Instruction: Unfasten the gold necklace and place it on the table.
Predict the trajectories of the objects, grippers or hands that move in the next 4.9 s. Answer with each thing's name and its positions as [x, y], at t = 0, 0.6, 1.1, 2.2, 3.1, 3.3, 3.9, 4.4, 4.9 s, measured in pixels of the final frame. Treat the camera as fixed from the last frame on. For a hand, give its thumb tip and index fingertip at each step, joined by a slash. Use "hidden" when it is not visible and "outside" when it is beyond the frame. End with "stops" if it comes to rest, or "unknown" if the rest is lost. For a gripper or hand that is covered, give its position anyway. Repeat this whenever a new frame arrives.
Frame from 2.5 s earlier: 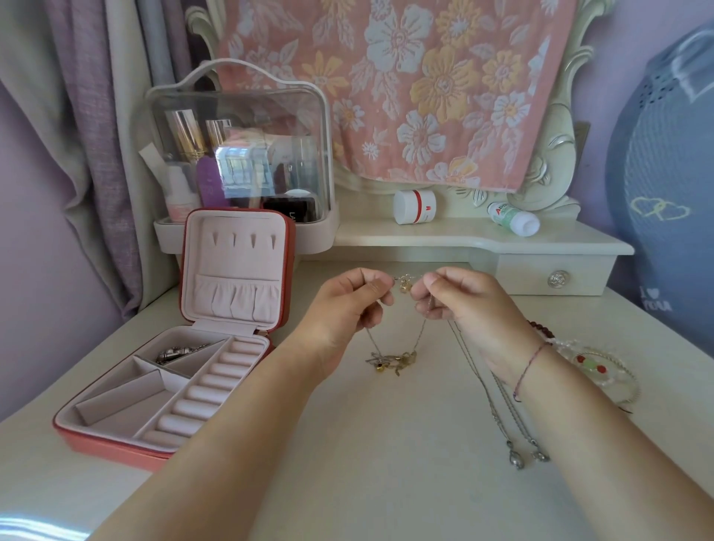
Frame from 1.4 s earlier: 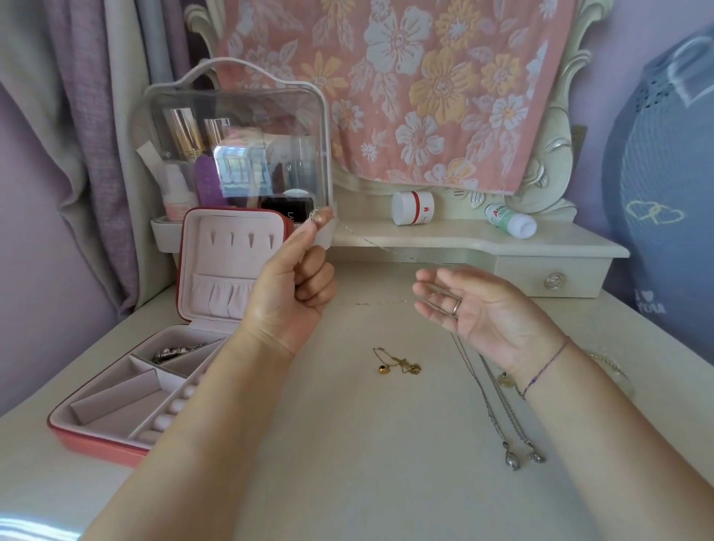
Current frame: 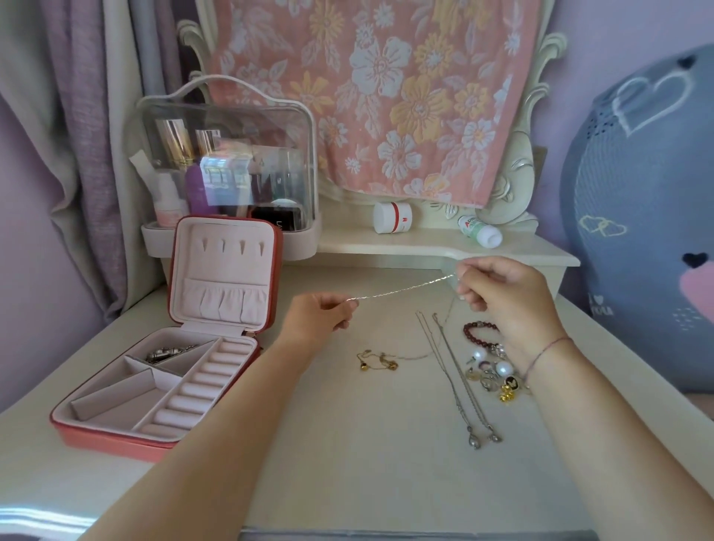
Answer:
thin gold necklace with gold bead: [376, 361] [376, 361] [376, 361] [376, 361] [381, 347] [383, 358] [396, 338] [405, 285] [402, 328]
chain necklace with pink pearl pendant: [407, 289] [416, 374] [427, 379] [416, 374] stops
left hand: [355, 302]/[358, 306] [356, 312]/[354, 303] [394, 318]/[396, 313] [397, 331]/[386, 335] [388, 337]/[371, 334] [393, 316]/[375, 327] [405, 303]/[409, 304] [370, 316]/[374, 318] [375, 293]/[374, 296]
right hand: [460, 271]/[453, 268] [449, 434]/[458, 433] [447, 451]/[449, 455] [442, 418]/[449, 421] [366, 355]/[378, 358] [375, 337]/[380, 340] [407, 261]/[397, 261] [447, 217]/[442, 215] [421, 371]/[415, 364]

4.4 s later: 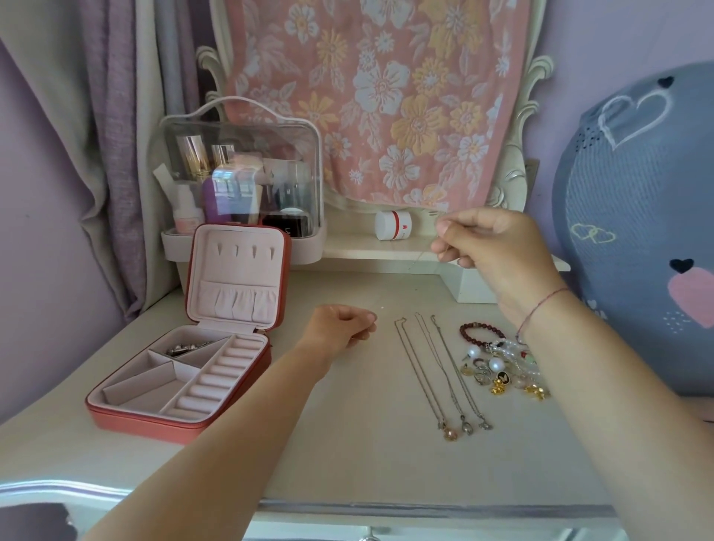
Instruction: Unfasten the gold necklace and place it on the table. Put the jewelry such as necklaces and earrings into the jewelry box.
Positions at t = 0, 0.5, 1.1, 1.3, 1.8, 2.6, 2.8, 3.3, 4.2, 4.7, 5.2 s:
red jewelry box with pink lining: [199, 344] [199, 344] [199, 344] [199, 344] [199, 344] [199, 344] [199, 344] [201, 348] [313, 351] [322, 335] [322, 335]
thin gold necklace with gold bead: [402, 284] [399, 324] [395, 367] [398, 363] [400, 367] [382, 374] [382, 374] [382, 374] [382, 374] [382, 374] [398, 364]
left hand: [372, 316]/[375, 317] [376, 295]/[375, 298] [378, 313]/[386, 312] [382, 317]/[385, 308] [385, 320]/[386, 313] [380, 302]/[366, 286] [346, 297]/[334, 276] [149, 326]/[154, 334] [262, 360]/[287, 356] [327, 362]/[323, 331] [430, 410]/[435, 407]
right hand: [440, 224]/[435, 222] [416, 361]/[411, 354] [404, 451]/[399, 433] [408, 449]/[405, 429] [409, 435]/[409, 431] [404, 438]/[411, 415] [365, 411]/[381, 378] [255, 367]/[266, 364] [365, 384]/[358, 376] [421, 354]/[411, 358] [482, 386]/[472, 384]

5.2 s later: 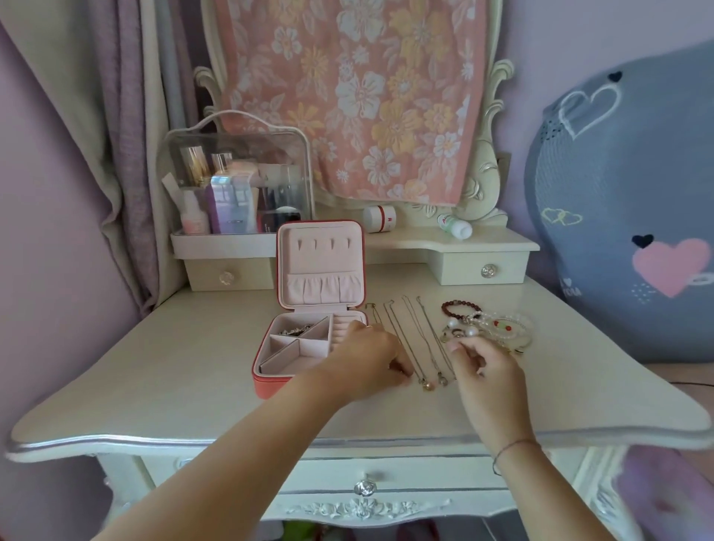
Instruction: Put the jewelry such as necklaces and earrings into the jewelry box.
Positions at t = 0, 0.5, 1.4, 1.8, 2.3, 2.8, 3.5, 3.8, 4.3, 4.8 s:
thin gold necklace with gold bead: [379, 326] [370, 339] [315, 288] [296, 276] [295, 256] [293, 261] [294, 267] [286, 264] [286, 262] [290, 255]
left hand: [411, 367]/[416, 367] [385, 318]/[393, 310] [291, 342]/[316, 340] [303, 227]/[310, 234] [287, 228]/[286, 230] [284, 243]/[284, 238] [284, 254]/[281, 258] [281, 287]/[284, 287] [274, 293]/[285, 287] [288, 272]/[290, 269]
right hand: [452, 343]/[444, 343] [391, 344]/[371, 355] [333, 234]/[323, 231] [301, 221]/[290, 224] [310, 232]/[308, 239] [310, 241]/[309, 246] [307, 251]/[311, 262] [289, 281]/[295, 297] [292, 292]/[293, 303] [311, 249]/[304, 257]

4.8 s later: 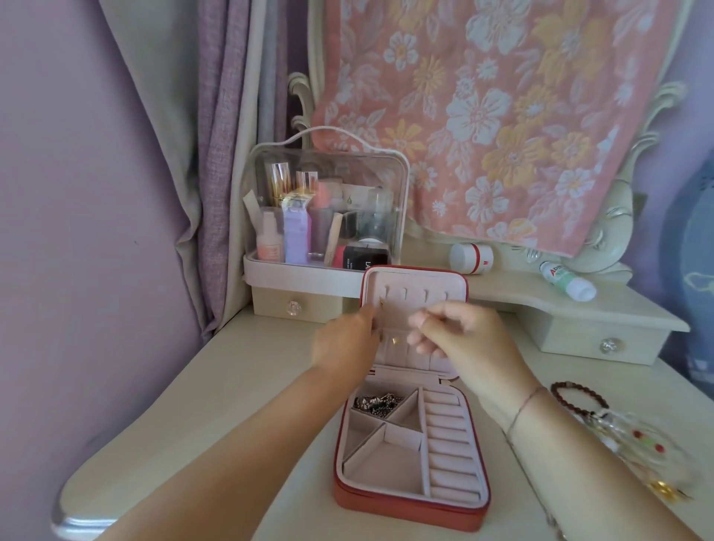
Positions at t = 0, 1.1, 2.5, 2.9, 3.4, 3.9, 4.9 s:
thin gold necklace with gold bead: [394, 326] [382, 307] stops
chain necklace with pink pearl pendant: [481, 367] [481, 367] [502, 428] [442, 366] [411, 386] [408, 368] [392, 363]
left hand: [371, 322]/[372, 317] [481, 389]/[473, 386] [500, 472]/[510, 467] [434, 431]/[434, 422] [414, 305]/[425, 332] [413, 295]/[420, 299] [384, 280]/[383, 289]
right hand: [417, 316]/[408, 327] [540, 382]/[533, 392] [500, 373]/[477, 377] [441, 314]/[423, 318] [412, 329]/[396, 330] [410, 335]/[399, 334] [417, 281]/[418, 307]

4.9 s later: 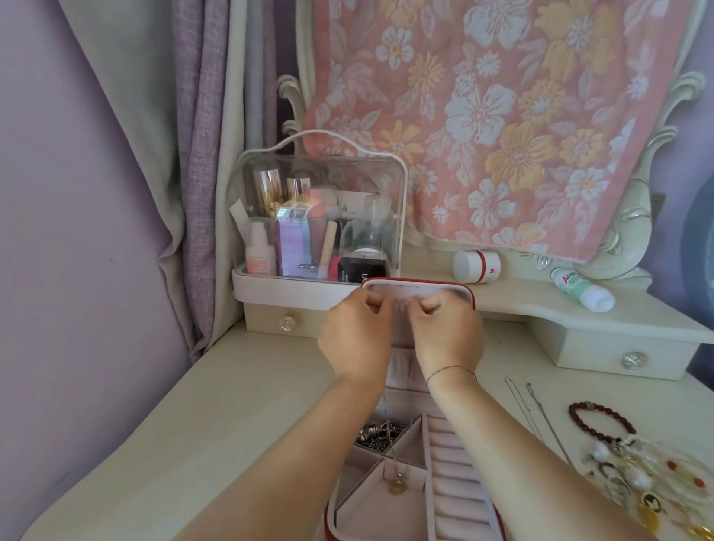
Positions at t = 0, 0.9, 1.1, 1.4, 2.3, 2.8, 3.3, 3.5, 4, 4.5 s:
chain necklace with pink pearl pendant: [393, 385] [400, 385] [409, 386] [417, 397] [401, 334] [401, 324] stops
silver necklace with teardrop pendant: [522, 407] [522, 407] [522, 407] [522, 407] [522, 407] [522, 407] [556, 446] [554, 446] [554, 507] [473, 375]
left hand: [381, 294]/[381, 304] [397, 396]/[401, 415] [375, 371]/[391, 369] [379, 342]/[395, 332] [378, 366]/[389, 360] [511, 449]/[497, 413] outside outside outside [463, 510]/[464, 497]
right hand: [418, 294]/[419, 324] [388, 383]/[378, 384] [403, 388]/[396, 398] [417, 419]/[408, 431] [422, 338]/[406, 337] [615, 425]/[584, 421] [704, 537]/[669, 530] outside [539, 427]/[520, 431] [460, 314]/[452, 320]

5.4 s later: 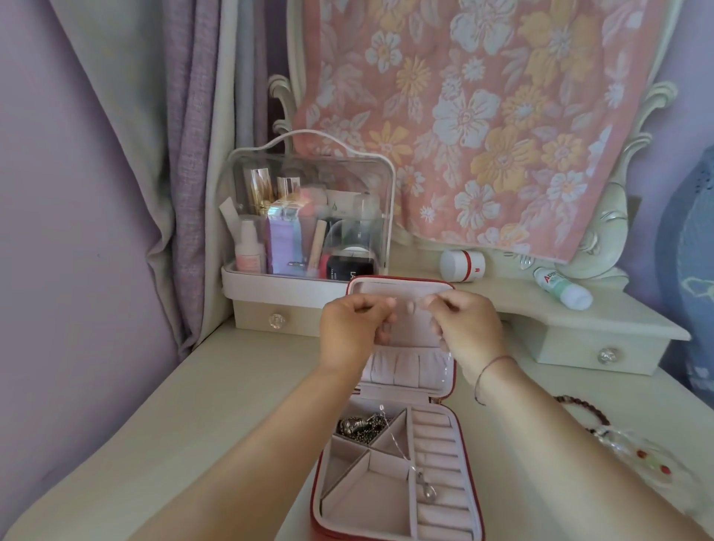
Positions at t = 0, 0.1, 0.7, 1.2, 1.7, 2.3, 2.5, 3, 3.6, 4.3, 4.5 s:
silver necklace with teardrop pendant: [402, 385] [413, 370] [415, 365] [422, 371] [417, 375] [428, 370] [411, 335] [412, 326] stops
left hand: [390, 300]/[393, 314] [386, 292]/[390, 306] [390, 291]/[395, 302] [392, 344]/[397, 347] [392, 385]/[406, 382] [398, 349]/[394, 364] [389, 346]/[398, 357] [390, 341]/[408, 350] [594, 532]/[596, 499] [605, 536]/[597, 527] [606, 537]/[589, 527]
right hand: [431, 298]/[422, 317] [426, 292]/[423, 306] [431, 296]/[435, 313] [422, 333]/[427, 355] [414, 380]/[403, 391] [439, 377]/[424, 395] [427, 311]/[412, 320] [425, 326]/[405, 328] [640, 466]/[613, 457] outside [644, 537]/outside

